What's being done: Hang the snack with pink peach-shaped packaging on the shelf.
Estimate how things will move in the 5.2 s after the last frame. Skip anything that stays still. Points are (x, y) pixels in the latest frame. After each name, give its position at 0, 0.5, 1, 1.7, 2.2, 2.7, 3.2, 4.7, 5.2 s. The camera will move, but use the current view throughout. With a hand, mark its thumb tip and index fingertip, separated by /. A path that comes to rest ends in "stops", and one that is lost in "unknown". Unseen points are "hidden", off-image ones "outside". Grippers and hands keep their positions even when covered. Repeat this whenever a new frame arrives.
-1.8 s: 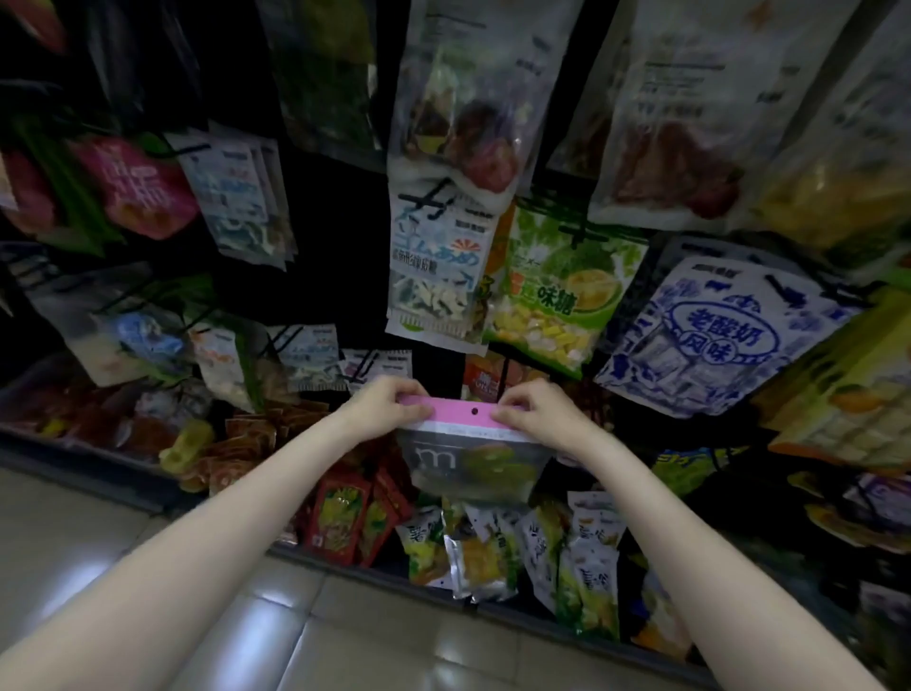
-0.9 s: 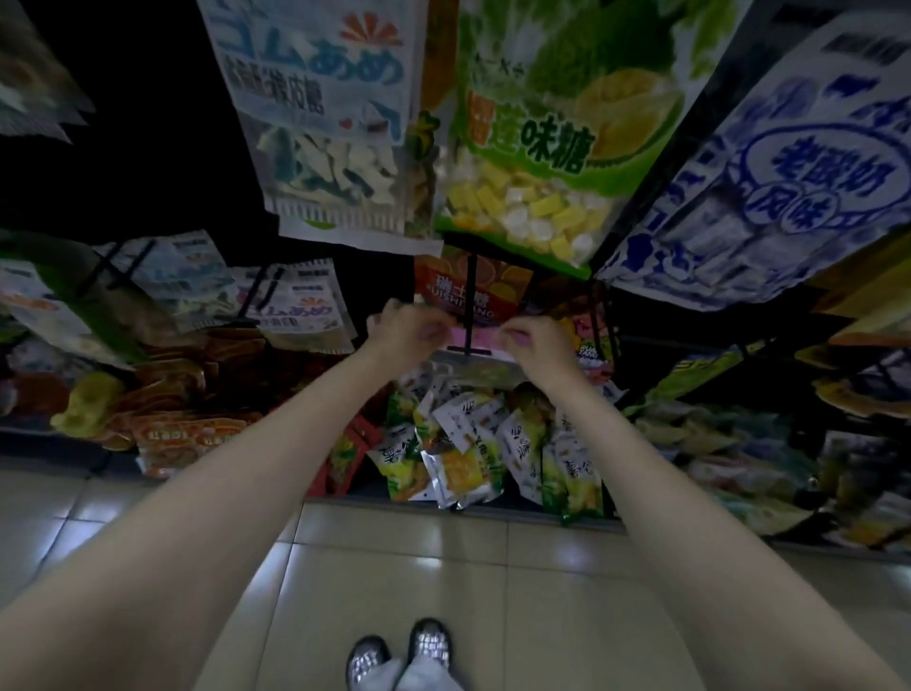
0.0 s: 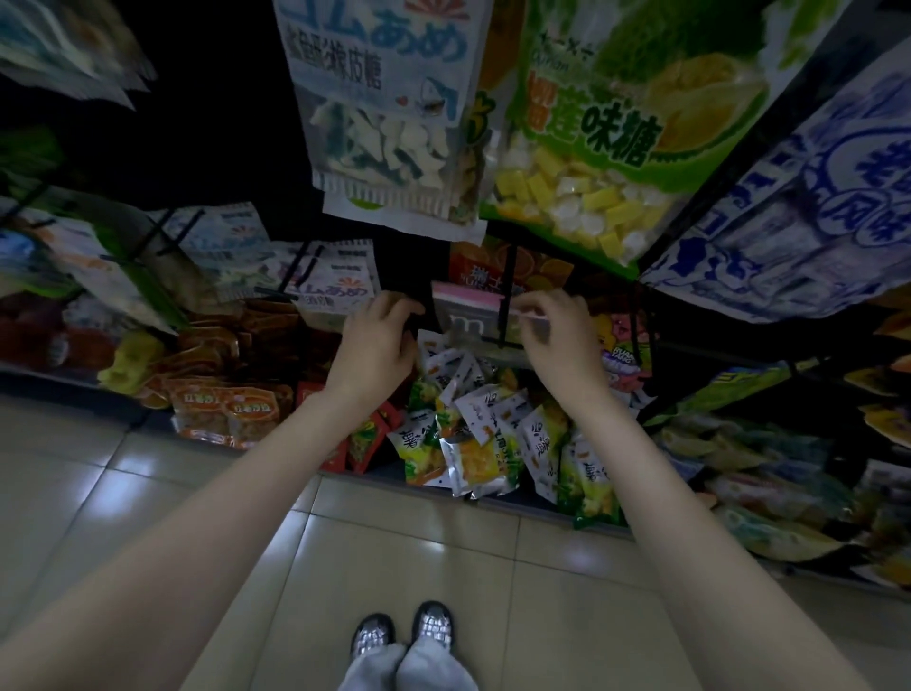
black dried kiwi bag with pink top: (481, 322) (503, 325) stops
light blue shark gummy packet: (387, 93) (387, 93) (387, 93) (387, 93) (382, 55) (371, 51) (273, 245) (41, 104) (94, 124)
white and purple gummy packet: (330, 282) (330, 282) (316, 313) (323, 298) (309, 299) stops
left hand: (403, 338)/(418, 317) (270, 356)/(279, 289) (245, 340)/(275, 281) (245, 292)/(263, 235) (261, 160)/(256, 74) (267, 79)/outside (130, 94)/(152, 87) outside outside
right hand: (527, 314)/(513, 304) (364, 318)/(350, 248) (339, 297)/(340, 299) (380, 268)/(372, 247) (421, 60)/(494, 8) outside/(427, 9) (249, 118)/(286, 137) outside outside

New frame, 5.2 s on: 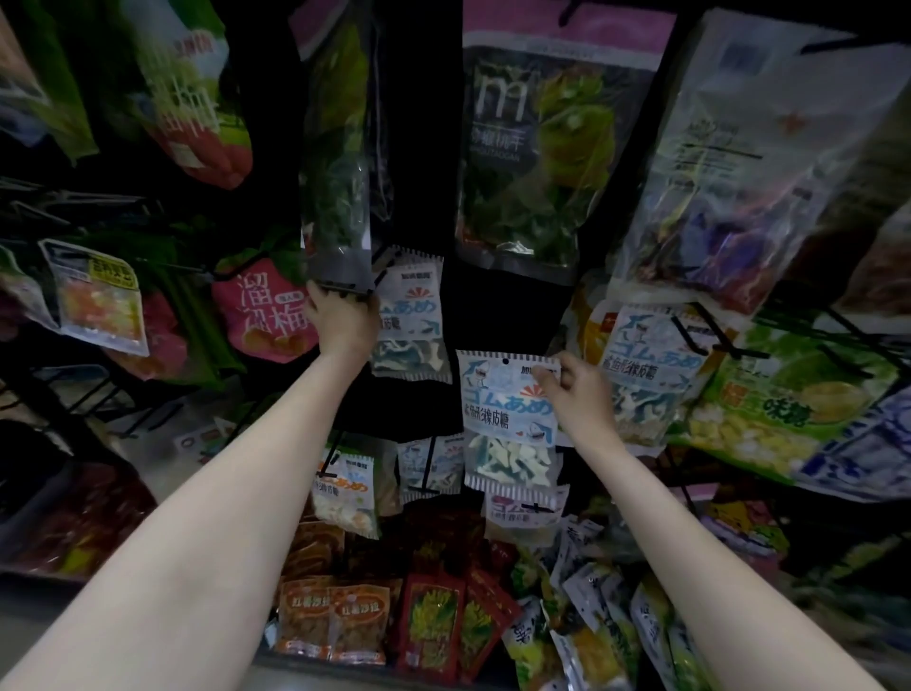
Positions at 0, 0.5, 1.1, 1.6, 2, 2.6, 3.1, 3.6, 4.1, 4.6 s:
light blue shark gummy packet: (510, 425) (461, 419) (471, 561) (431, 531) (434, 523) (431, 469) hidden hidden hidden hidden
light blue shark gummy packet: (404, 321) (361, 344) (362, 540) (351, 563) (369, 535) (413, 515) (427, 500) (459, 480) stops
light blue shark gummy packet: (648, 370) (648, 370) (648, 370) (648, 370) (648, 370) (648, 370) (648, 370) (648, 370) (640, 370) (603, 518)
left hand: (367, 289)/(332, 272) (344, 312)/(343, 314) (365, 478)/(373, 472) (352, 510)/(369, 502) (363, 517)/(378, 510) (396, 497)/(402, 491) (409, 467)/(413, 461) (437, 437)/(451, 421) (546, 403)/(560, 383) (532, 393)/(547, 399)
right hand: (534, 364)/(531, 362) (482, 356)/(492, 369) (464, 497)/(467, 500) (453, 486)/(457, 473) (451, 474)/(453, 462) (450, 498)/(432, 490) (453, 463)/(447, 463) (549, 453)/(547, 425) (667, 365)/(692, 358) (625, 496)/(615, 490)

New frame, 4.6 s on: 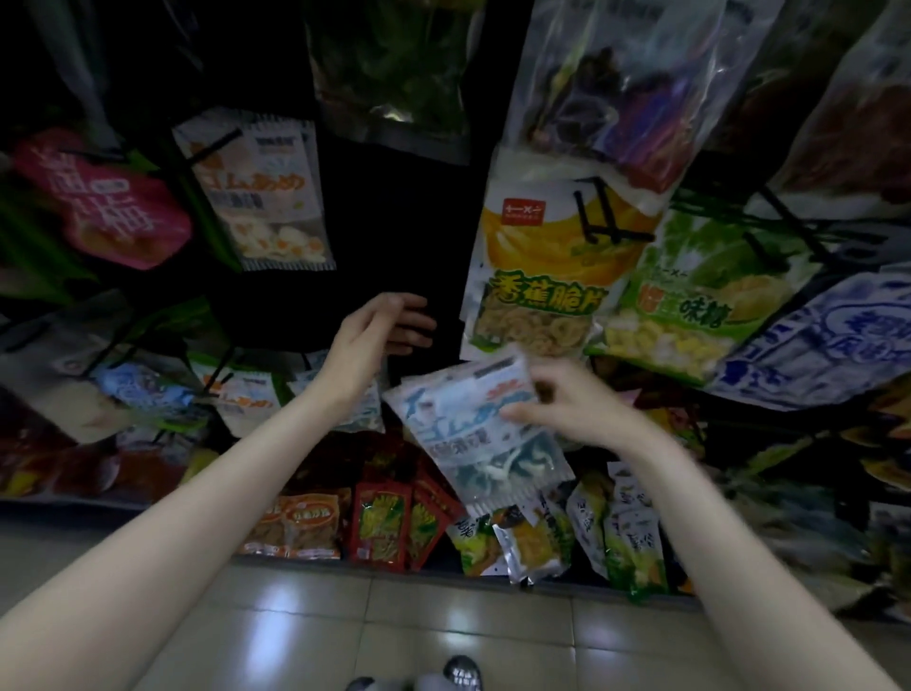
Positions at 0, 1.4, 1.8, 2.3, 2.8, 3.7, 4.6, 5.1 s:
light blue shark gummy packet: (481, 432) (347, 436) (339, 415) (337, 413) (337, 413) hidden hidden hidden
left hand: (401, 296)/(425, 303) (315, 393)/(317, 386) (295, 372)/(308, 362) (409, 325)/(431, 305) (621, 327)/(645, 297) (815, 450)/(818, 408) outside outside
right hand: (502, 409)/(494, 403) (355, 406)/(323, 375) (369, 417)/(358, 376) (541, 394)/(546, 357) (748, 332)/(788, 299) outside outside outside

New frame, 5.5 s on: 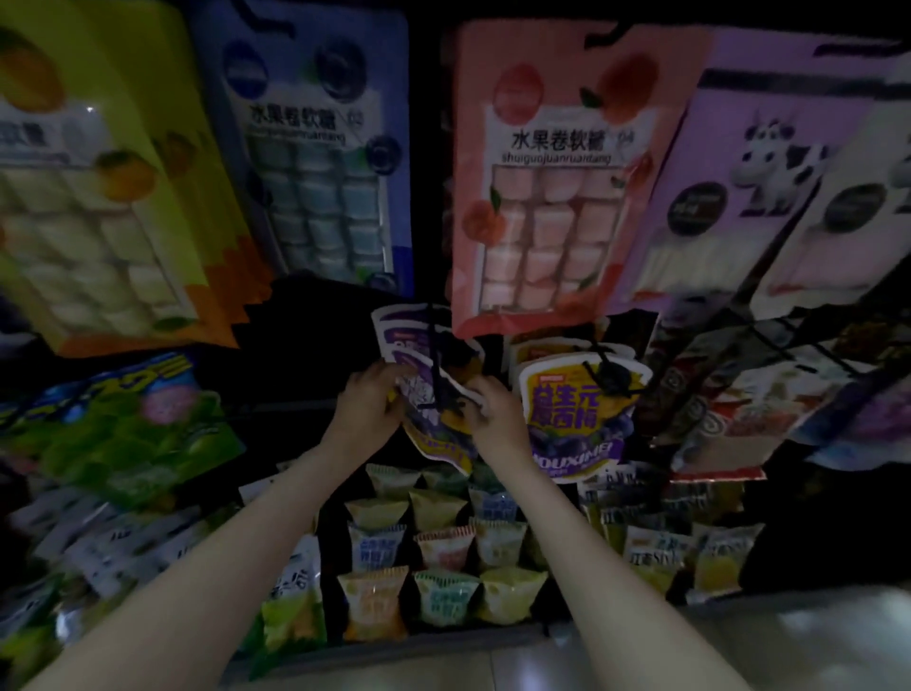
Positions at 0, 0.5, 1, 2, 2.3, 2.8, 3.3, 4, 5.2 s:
purple and white prune pouch: (438, 410) (455, 442) (435, 433) stops
left hand: (394, 405)/(413, 378) (433, 381)/(448, 349) (433, 180)/(461, 103) outside outside outside outside outside outside
right hand: (465, 396)/(455, 397) (557, 412)/(559, 372) (667, 98)/outside outside outside outside outside outside outside

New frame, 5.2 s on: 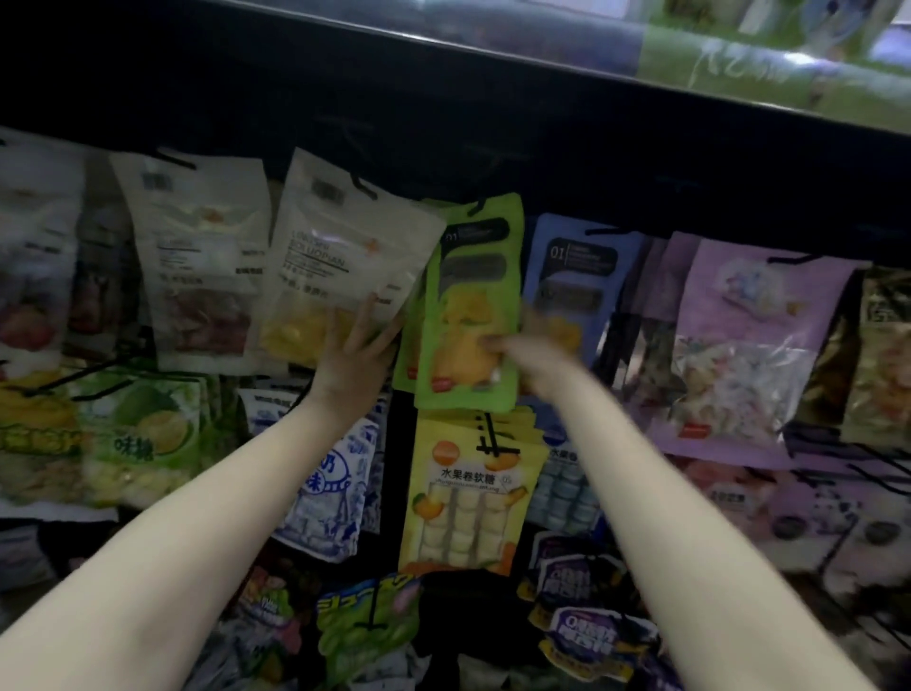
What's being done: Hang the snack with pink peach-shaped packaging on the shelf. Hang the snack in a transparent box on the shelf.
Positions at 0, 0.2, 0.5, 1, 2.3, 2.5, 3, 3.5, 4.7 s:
black dried kiwi bag with pink top: (144, 593) (144, 593) (144, 593) (144, 593) (144, 593) (144, 593) (132, 590) (158, 606) outside
green dried mango pack: (471, 303) (467, 299) (450, 305) (398, 337) stops
white dried pineapple bag: (342, 264) (350, 259) (351, 283) (351, 283) (351, 283) (351, 283) hidden hidden hidden
green durian candy bag: (142, 439) (142, 439) (142, 439) (142, 439) (138, 450) (163, 439) (155, 436) stops
left hand: (384, 373)/(410, 332) (367, 384)/(394, 342) (303, 415)/(319, 380) (26, 512)/(55, 464) (35, 545)/(72, 474) outside/(17, 492) outside outside (34, 680)/(30, 681)
right hand: (480, 341)/(489, 312) (475, 344)/(508, 312) (437, 358)/(469, 311) (216, 448)/(236, 392) (138, 471)/(157, 462) (152, 493)/(182, 472) (85, 573)/(105, 549) (144, 598)/(149, 587) outside

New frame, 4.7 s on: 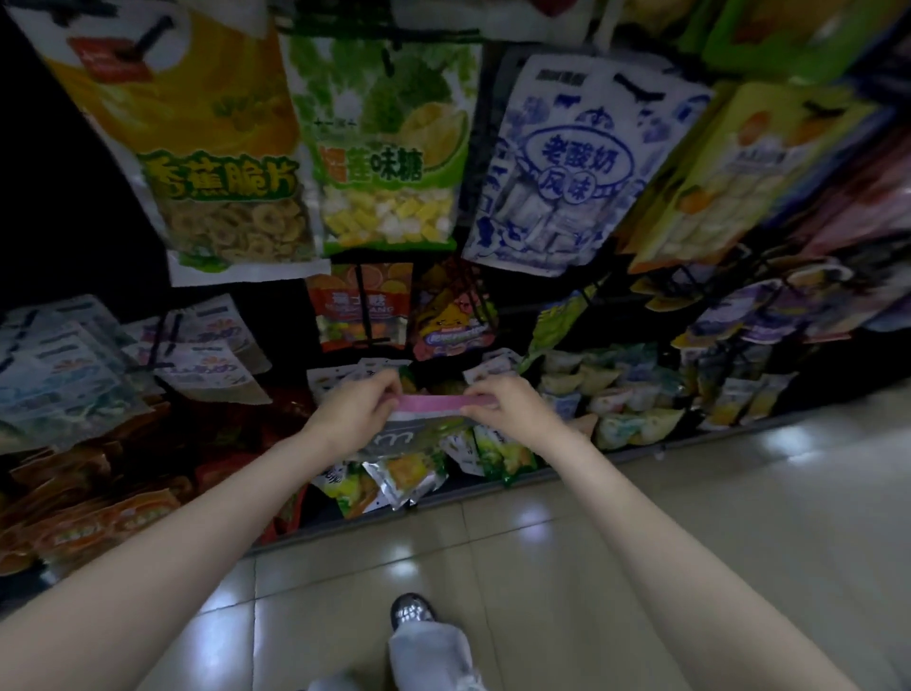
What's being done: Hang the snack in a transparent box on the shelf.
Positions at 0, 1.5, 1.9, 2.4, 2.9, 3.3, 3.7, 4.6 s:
black dried kiwi bag with pink top: (424, 425) (673, 325) (681, 327) (681, 327) hidden hidden hidden hidden
white and purple gummy packet: (206, 369) (206, 369) (206, 369) (206, 369) (206, 369) (191, 367) (189, 364) (136, 341)
left hand: (395, 398)/(397, 399) (653, 295)/(654, 289) (634, 302)/(623, 292) (521, 366)/(507, 343) (35, 539)/(25, 501) outside outside outside
right hand: (460, 405)/(459, 395) (694, 294)/(682, 290) (709, 285)/(697, 279) (591, 338)/(578, 324) (228, 429)/(229, 399) (169, 377)/(172, 328) (204, 365)/(193, 324) outside

